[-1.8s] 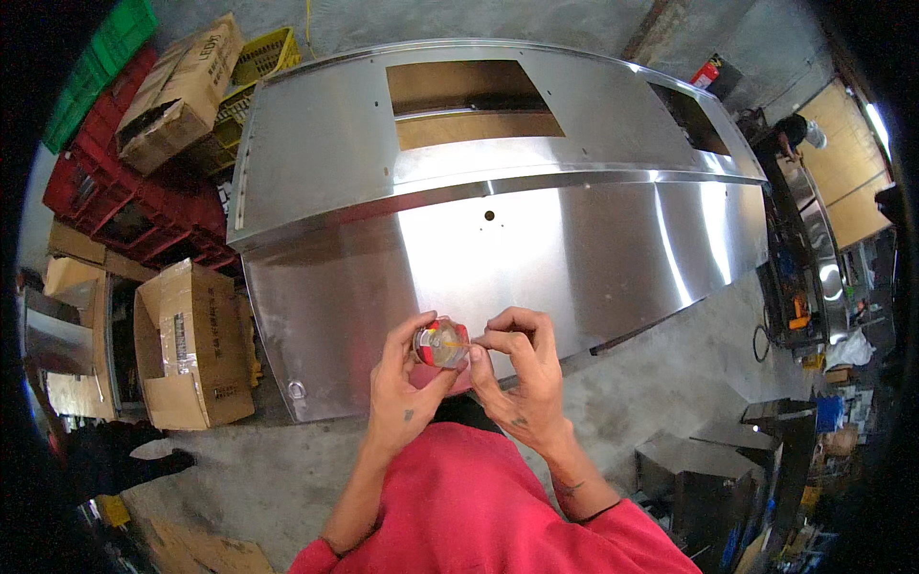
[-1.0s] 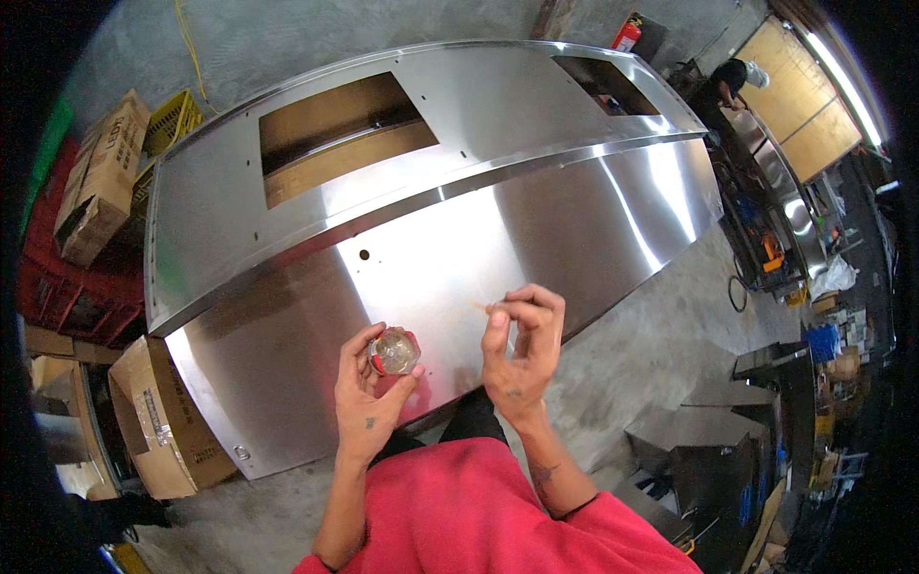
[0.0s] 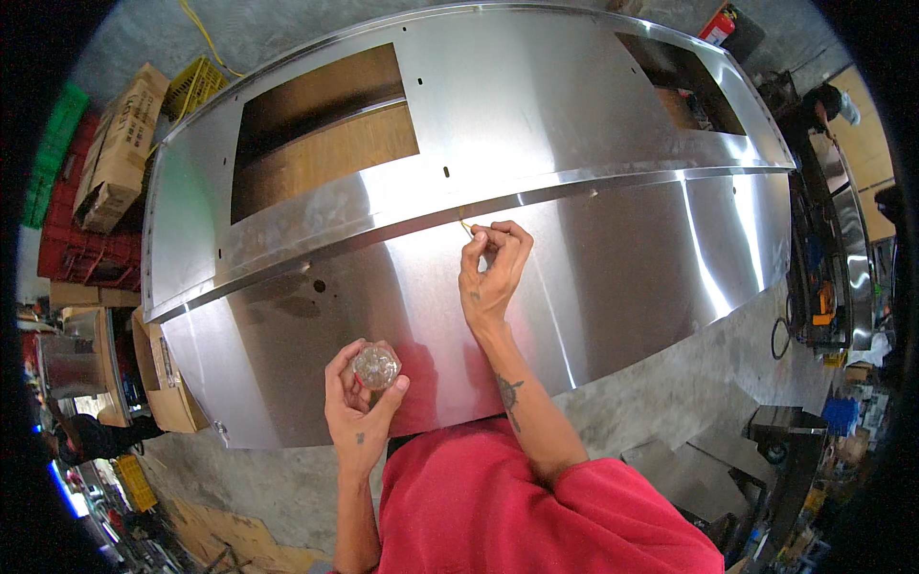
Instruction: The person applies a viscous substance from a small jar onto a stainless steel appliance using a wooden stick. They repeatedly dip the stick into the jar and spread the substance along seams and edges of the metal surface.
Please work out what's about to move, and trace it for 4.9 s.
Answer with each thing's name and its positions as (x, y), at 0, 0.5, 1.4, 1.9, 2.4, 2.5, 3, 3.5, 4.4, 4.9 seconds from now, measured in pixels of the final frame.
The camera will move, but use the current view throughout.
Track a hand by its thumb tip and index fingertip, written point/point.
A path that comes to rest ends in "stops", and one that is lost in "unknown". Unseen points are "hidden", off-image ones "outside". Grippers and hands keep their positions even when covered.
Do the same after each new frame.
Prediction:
small clear jar with red label: (375, 366) (374, 366) (424, 348) (453, 351) (446, 362) (447, 363) (455, 359) (464, 394) (482, 466) (524, 454)
thin wooden stick: (467, 228) (467, 227) (438, 353) (475, 343) (605, 205) (605, 200) (609, 200) (611, 197) (500, 474) (652, 402)
left hand: (403, 382)/(358, 342) (400, 382)/(358, 342) (442, 368)/(408, 320) (468, 372)/(436, 320) (468, 384)/(427, 334) (471, 384)/(430, 336) (479, 380)/(440, 333) unknown
right hand: (475, 236)/(485, 231) (476, 232)/(484, 232) (452, 359)/(456, 345) (489, 356)/(499, 341) (619, 208)/(623, 213) (619, 204)/(625, 209) (620, 204)/(624, 208) (621, 204)/(627, 208) (513, 481)/(523, 469) (663, 408)/(673, 403)

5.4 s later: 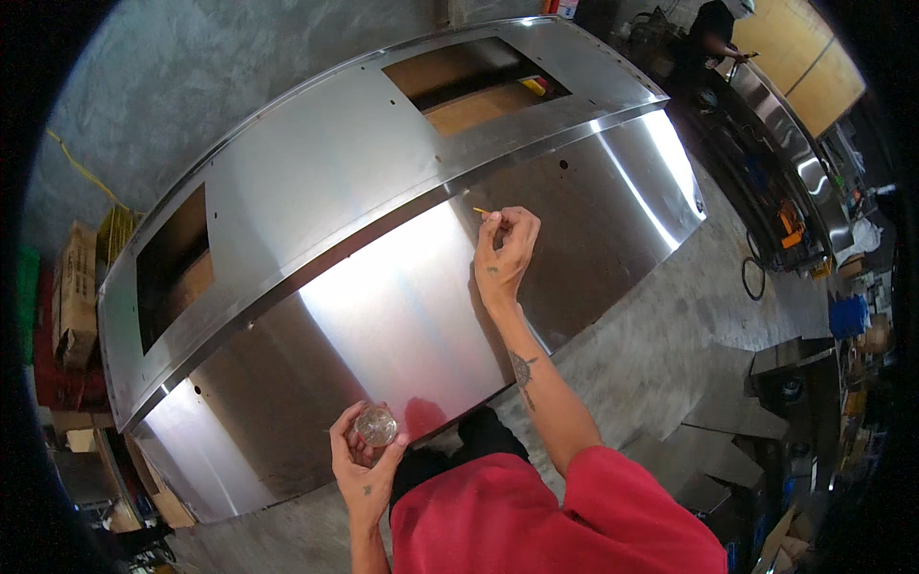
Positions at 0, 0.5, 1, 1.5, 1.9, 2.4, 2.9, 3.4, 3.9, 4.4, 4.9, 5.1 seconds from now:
small clear jar with red label: (376, 426) (383, 400) (382, 397) (387, 396) (390, 394) (417, 428) (469, 378) (487, 323) (498, 306) (500, 302) (523, 288) (527, 285)
thin wooden stick: (481, 211) (478, 186) (477, 182) (483, 179) (442, 335) (423, 435) (588, 226) (560, 142) (558, 140) (603, 139) (638, 111) (638, 111)
left hand: (403, 438)/(360, 405) (409, 411)/(365, 382) (410, 408)/(365, 379) (413, 405)/(369, 376) (420, 411)/(369, 371) (440, 445)/(397, 402) (497, 394)/(449, 357) (514, 334)/(465, 305) (531, 310)/(475, 289) (532, 311)/(476, 285) (553, 300)/(503, 270) (557, 297)/(507, 266)
right hand: (493, 216)/(501, 217) (491, 190)/(496, 192) (489, 188)/(495, 189) (495, 185)/(502, 187) (463, 332)/(470, 324) (438, 443)/(438, 431) (602, 236)/(612, 233) (571, 144)/(575, 146) (569, 145)/(575, 145) (613, 143)/(617, 144) (649, 115)/(654, 118) (648, 114)/(653, 117)

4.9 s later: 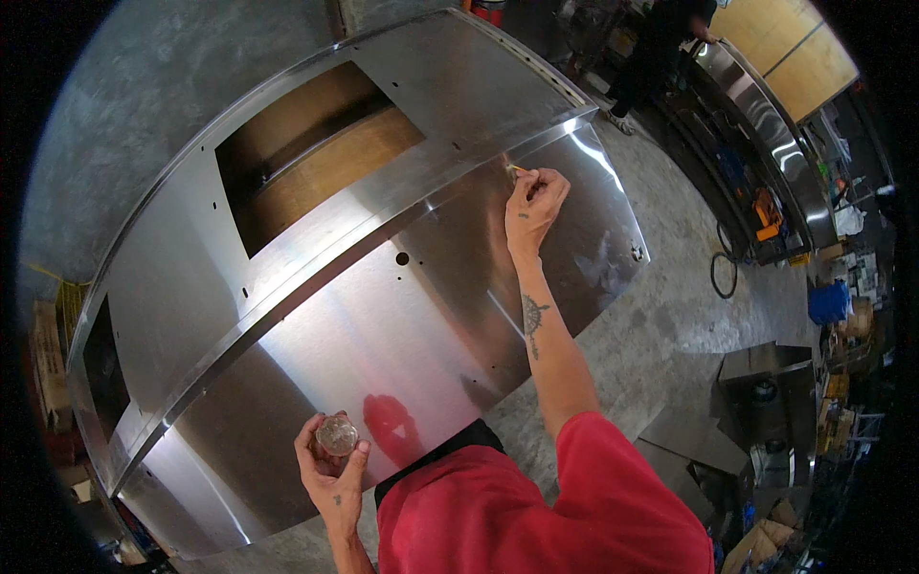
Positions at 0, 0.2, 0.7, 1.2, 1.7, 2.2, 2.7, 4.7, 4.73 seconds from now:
small clear jar with red label: (336, 435) (338, 433) (342, 430) (344, 439) (387, 461) (455, 487) (501, 388) (531, 347) (534, 349)
thin wooden stick: (515, 169) (515, 170) (515, 167) (512, 167) (455, 398) (468, 493) (615, 252) (572, 228) (571, 248)
left hand: (364, 445)/(319, 416) (367, 443)/(322, 414) (370, 440)/(325, 411) (371, 449)/(324, 420) (414, 472)/(365, 444) (477, 495)/(435, 471) (523, 399)/(481, 369) (558, 354)/(510, 338) (560, 355)/(512, 340)
right hand: (530, 172)/(538, 175) (529, 172)/(536, 175) (529, 171)/(536, 172) (527, 169)/(534, 170) (480, 397)/(484, 391) (482, 493)/(484, 490) (626, 259)/(632, 257) (588, 225)/(587, 219) (589, 240)/(589, 233)

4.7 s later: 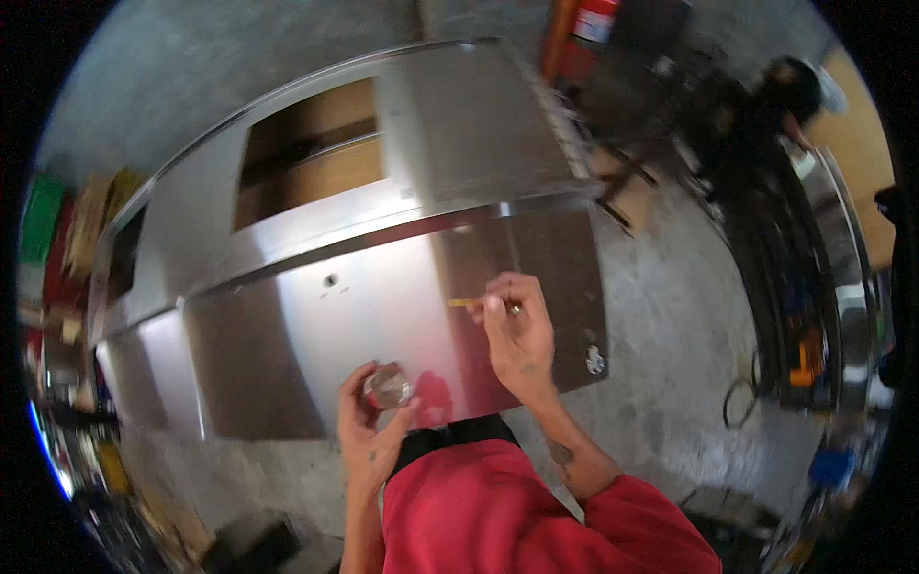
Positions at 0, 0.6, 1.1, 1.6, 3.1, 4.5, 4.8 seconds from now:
small clear jar with red label: (388, 386) (415, 469) (520, 423) (549, 297) (547, 300) (554, 444) (550, 412)
thin wooden stick: (462, 303) (412, 471) (609, 308) (565, 204) (542, 205) (569, 441) (611, 369)
left hand: (413, 407)/(371, 367) (441, 480)/(393, 458) (541, 429)/(503, 403) (572, 301)/(531, 286) (565, 304)/(531, 286) (568, 447)/(538, 435) (569, 407)/(533, 405)
right hand: (488, 302)/(495, 294) (431, 473)/(430, 465) (625, 313)/(623, 306) (580, 206)/(572, 208) (554, 206)/(547, 211) (585, 439)/(587, 432) (628, 367)/(627, 360)

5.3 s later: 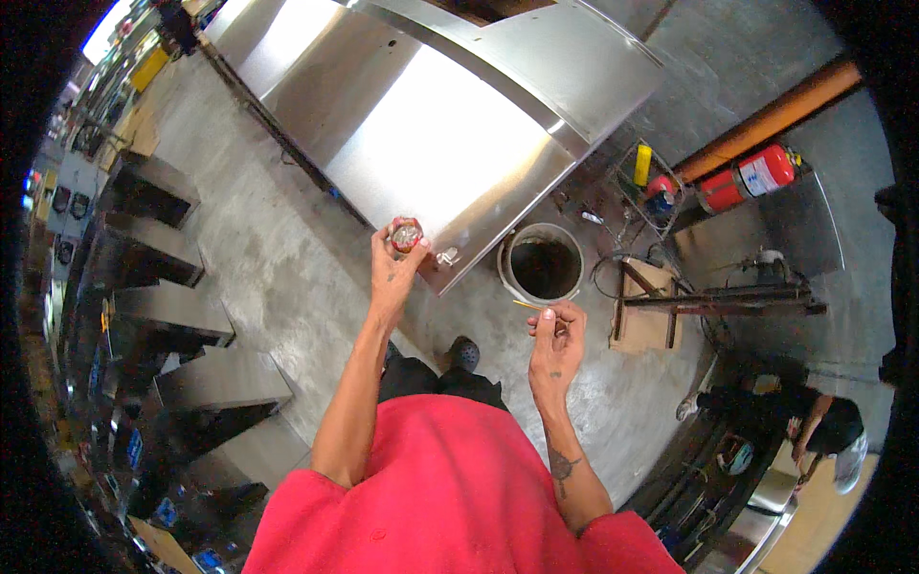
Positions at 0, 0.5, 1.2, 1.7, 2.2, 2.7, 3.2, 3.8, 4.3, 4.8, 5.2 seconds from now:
small clear jar with red label: (405, 235) (338, 289) (332, 331) (357, 337) (362, 338) stops
thin wooden stick: (527, 304) (438, 274) (445, 264) stops
left hand: (427, 240)/(400, 224) (362, 288)/(327, 270) (354, 332)/(320, 315) (381, 343)/(340, 323) (385, 344)/(346, 322) stops
right hand: (544, 313)/(547, 308) (451, 277)/(452, 266) (458, 268)/(461, 257) (450, 264)/(448, 250) (447, 264)/(445, 252) stops

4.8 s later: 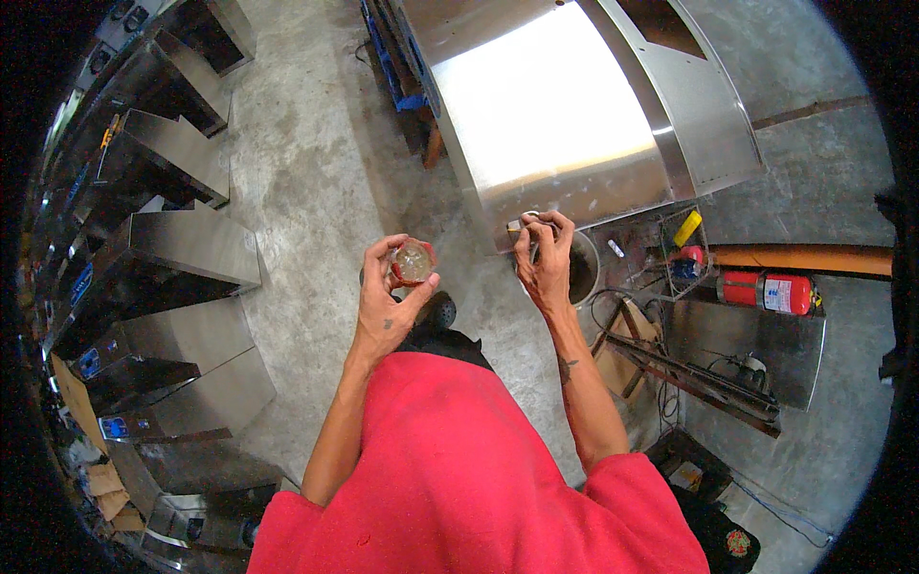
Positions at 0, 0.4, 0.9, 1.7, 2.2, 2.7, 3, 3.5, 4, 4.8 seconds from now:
small clear jar with red label: (412, 263) (412, 262) (412, 265) (411, 265) (445, 248) (458, 253) (449, 252) (447, 252) (448, 251) (438, 254)
thin wooden stick: (518, 227) (519, 226) (516, 230) (544, 218) (510, 235) (507, 250) (479, 250) (476, 250) (476, 250) (465, 250)
left hand: (434, 280)/(402, 237) (434, 281)/(402, 238) (433, 282)/(401, 239) (435, 283)/(404, 237) (468, 274)/(437, 220) (481, 278)/(453, 222) (475, 278)/(446, 220) (472, 276)/(443, 220) (472, 278)/(443, 221) (462, 276)/(432, 226)
right hand: (522, 233)/(528, 224) (523, 232)/(528, 222) (521, 232)/(527, 223) (557, 222)/(563, 215) (538, 238)/(543, 232) (551, 253)/(552, 232) unknown

